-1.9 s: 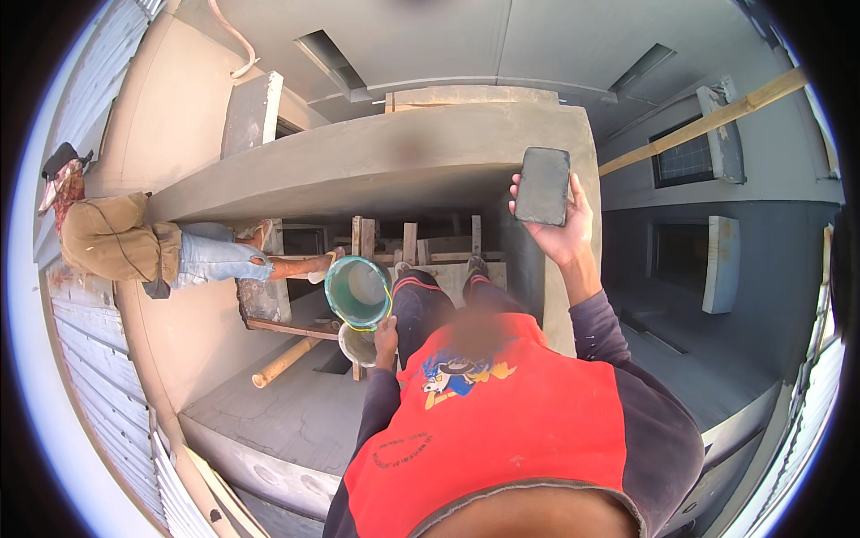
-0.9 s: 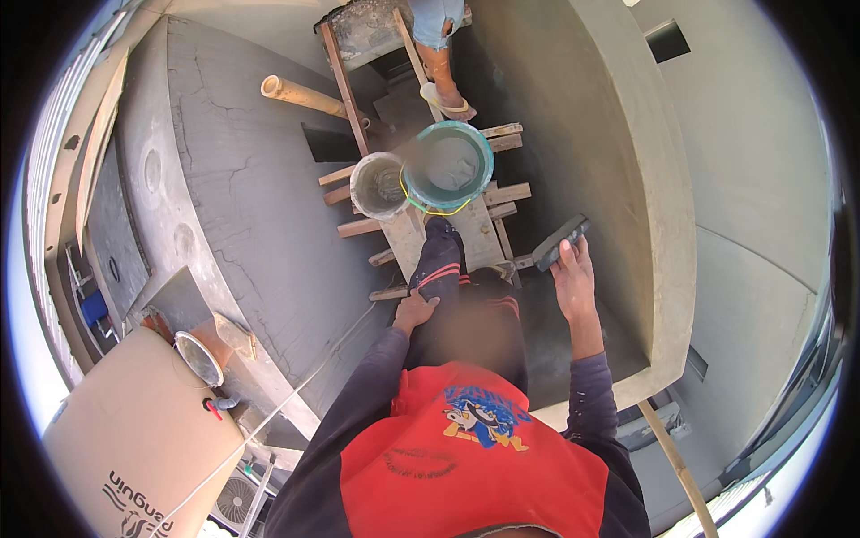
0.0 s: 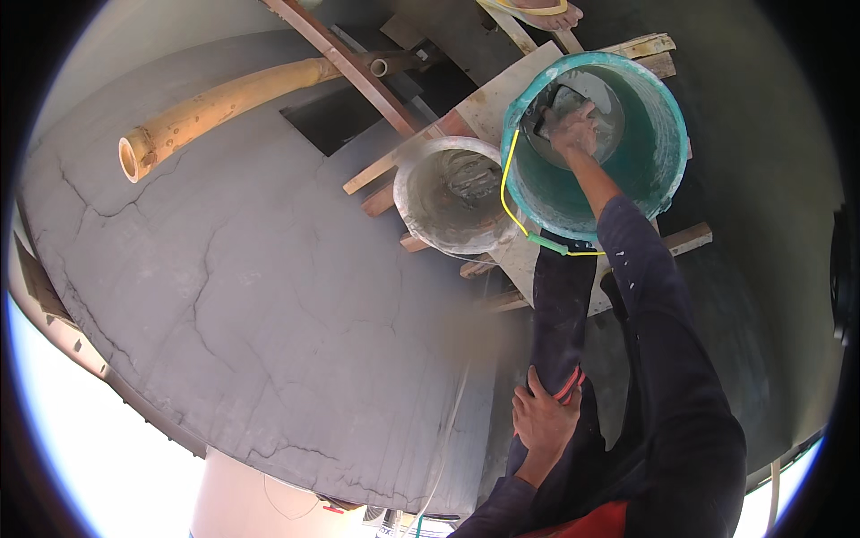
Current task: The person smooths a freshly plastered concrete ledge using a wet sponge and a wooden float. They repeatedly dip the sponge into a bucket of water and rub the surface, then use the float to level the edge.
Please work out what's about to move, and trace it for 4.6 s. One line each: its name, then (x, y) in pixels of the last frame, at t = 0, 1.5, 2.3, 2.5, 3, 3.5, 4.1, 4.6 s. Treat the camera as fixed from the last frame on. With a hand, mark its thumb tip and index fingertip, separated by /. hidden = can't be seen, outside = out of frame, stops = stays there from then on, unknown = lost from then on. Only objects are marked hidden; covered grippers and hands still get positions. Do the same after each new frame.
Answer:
dark grey rectangular sponge: (562, 110) (788, 466) (773, 467) (776, 465) (766, 478) (763, 473) (760, 451) (759, 465)
left hand: (576, 391)/(529, 370) (617, 379)/(627, 343) (642, 408)/(649, 371) (643, 424)/(646, 387) (570, 415)/(572, 398) (579, 395)/(583, 377) (601, 429)/(604, 409) (620, 442)/(621, 422)

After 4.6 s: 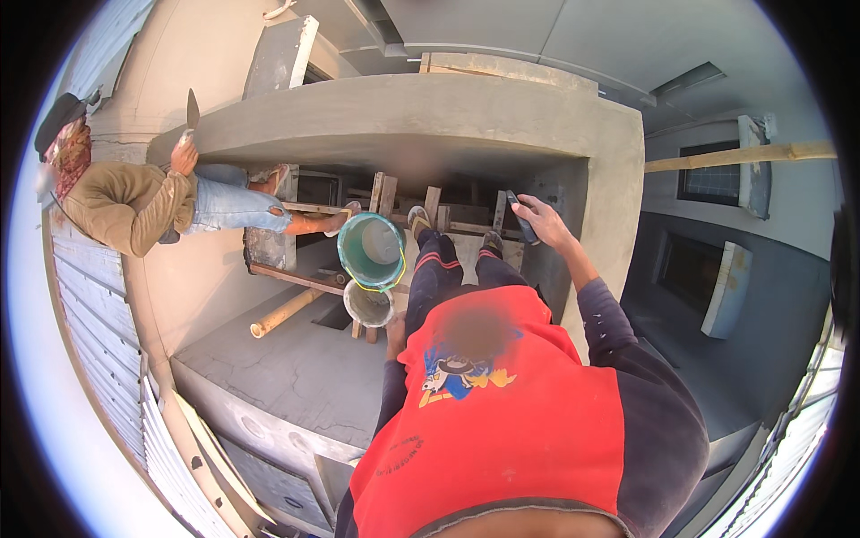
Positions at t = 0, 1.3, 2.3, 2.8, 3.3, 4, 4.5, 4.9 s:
dark grey rectangular sponge: (521, 218) (480, 134) (578, 127) (608, 110) (532, 99) (615, 116) (556, 128) (529, 125)
left hand: (403, 314)/(411, 310) (377, 333)/(380, 328) (370, 317)/(375, 309) (381, 315)/(385, 307) (398, 312)/(401, 307) (400, 320)/(403, 313) (407, 321)/(409, 313) (408, 322)/(410, 315)
right hand: (514, 205)/(521, 197) (479, 149)/(481, 126) (564, 135)/(577, 120) (596, 112)/(610, 104) (520, 111)/(530, 95) (601, 125)/(612, 113) (556, 143)/(560, 124) (529, 144)/(532, 124)

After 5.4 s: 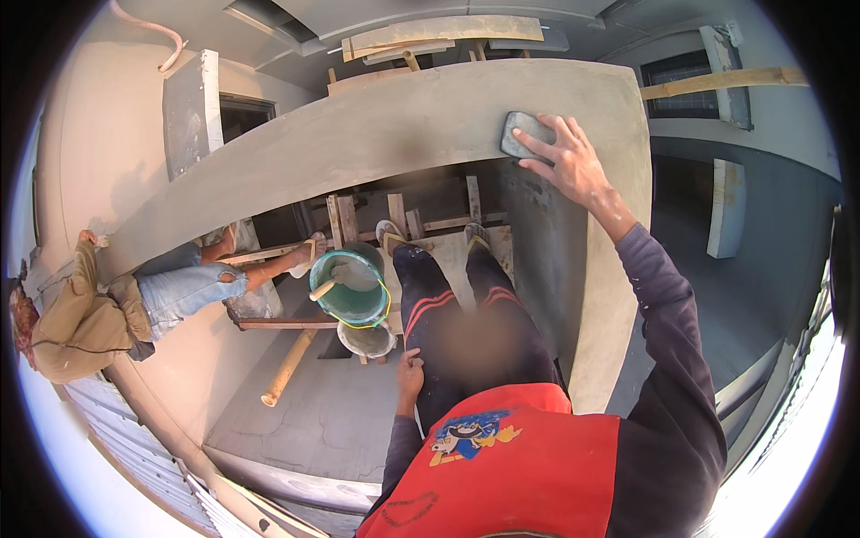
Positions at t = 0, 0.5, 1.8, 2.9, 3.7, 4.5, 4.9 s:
dark grey rectangular sponge: (525, 136) (494, 90) (393, 101) (584, 211) (582, 96) (559, 83) (526, 94)
left hand: (418, 359)/(416, 349) (418, 357)/(417, 348) (405, 359)/(403, 348) (409, 362)/(404, 356) (397, 378)/(394, 368) (405, 371)/(402, 360) (412, 362)/(410, 352)
right hand: (526, 160)/(518, 133) (497, 115)/(488, 90) (388, 127)/(385, 98) (584, 203)/(589, 175) (574, 113)/(582, 87) (551, 102)/(554, 75) (521, 117)/(522, 89)

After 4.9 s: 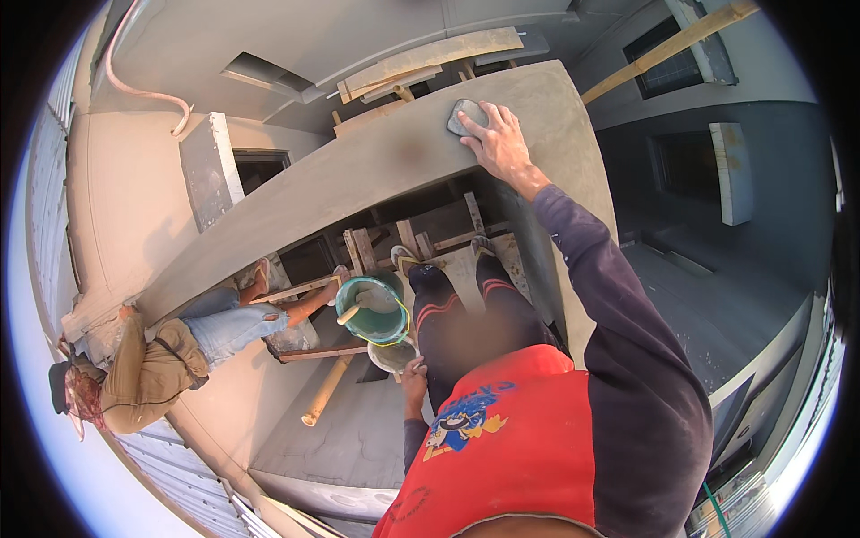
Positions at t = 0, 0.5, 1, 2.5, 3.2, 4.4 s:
dark grey rectangular sponge: (466, 118) (467, 147) (521, 108) (535, 63) (461, 194) hidden
left hand: (427, 367)/(424, 358) (425, 359)/(424, 350) (416, 354)/(414, 346) (418, 373)/(416, 364) (416, 354)/(411, 344) (462, 404)/(465, 401)
right hand: (467, 140)/(461, 116) (473, 167)/(459, 145) (518, 127)/(517, 103) (525, 76)/(533, 55) (461, 214)/(454, 187) (387, 390)/(390, 370)

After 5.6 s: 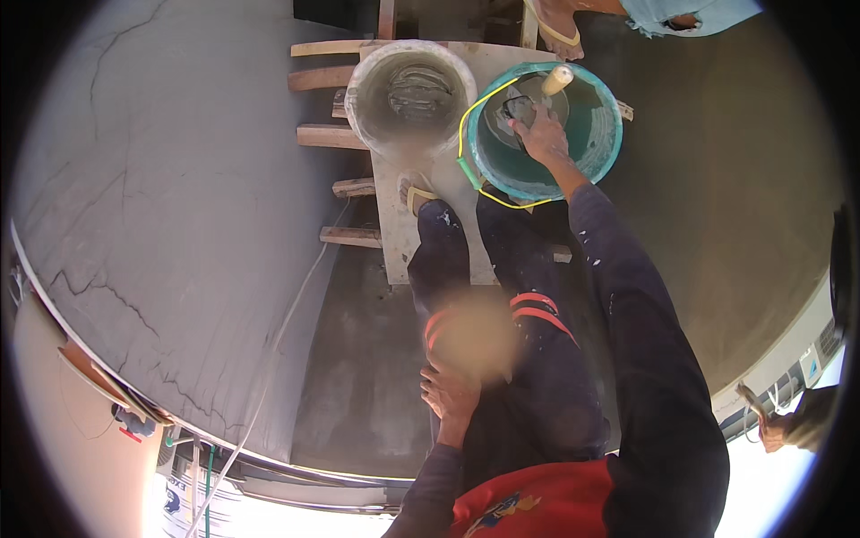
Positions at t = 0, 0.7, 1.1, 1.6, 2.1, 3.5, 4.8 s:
dark grey rectangular sponge: (520, 113) (511, 130) (513, 125) (520, 143) (525, 147) (599, 326) (593, 380)
left hand: (479, 372)/(426, 360) (472, 368)/(423, 356) (474, 369)/(425, 358) (477, 368)/(430, 358) (483, 365)/(435, 357) (295, 311)/(299, 294) (296, 298)/(298, 277)
right hand: (511, 132)/(539, 113) (508, 148)/(518, 113) (510, 137)/(516, 108) (518, 154)/(526, 129) (523, 165)/(530, 137) (593, 344)/(596, 318) (601, 395)/(597, 366)

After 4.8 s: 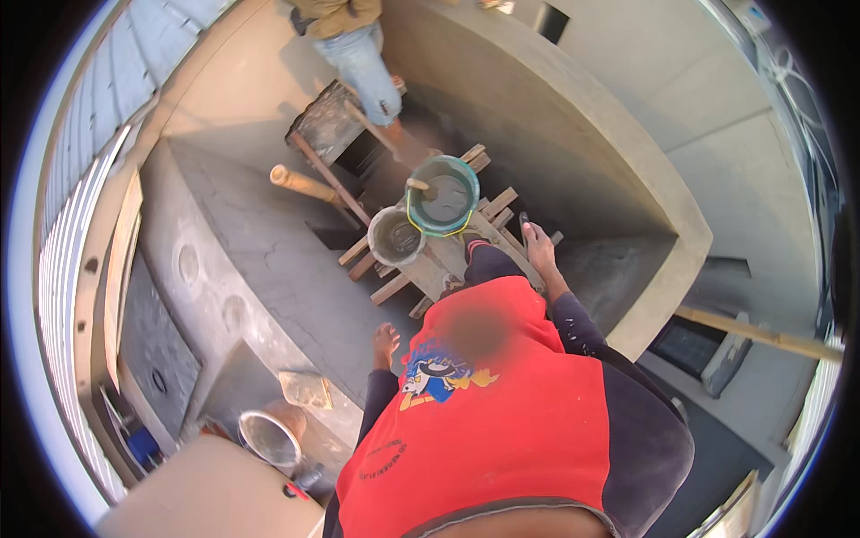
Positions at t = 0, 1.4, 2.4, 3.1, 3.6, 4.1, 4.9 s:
dark grey rectangular sponge: (524, 229) (484, 228) (648, 278) (496, 214) (455, 241) (444, 257) (434, 215)
wooden plastering float: (305, 390) (301, 388) (272, 374) (339, 330) (380, 351) (435, 391) (464, 381)
left hand: (388, 323)/(388, 322) (323, 389)/(325, 392) (300, 351)/(313, 355) (319, 343)/(332, 351) (376, 370)/(367, 377) (450, 410)/(443, 419) (478, 405)/(469, 414)
right hand: (527, 225)/(528, 225) (481, 218)/(486, 213) (660, 271)/(653, 270) (491, 217)/(487, 222) (456, 231)/(455, 238) (437, 251)/(442, 254) (455, 239)/(461, 233)

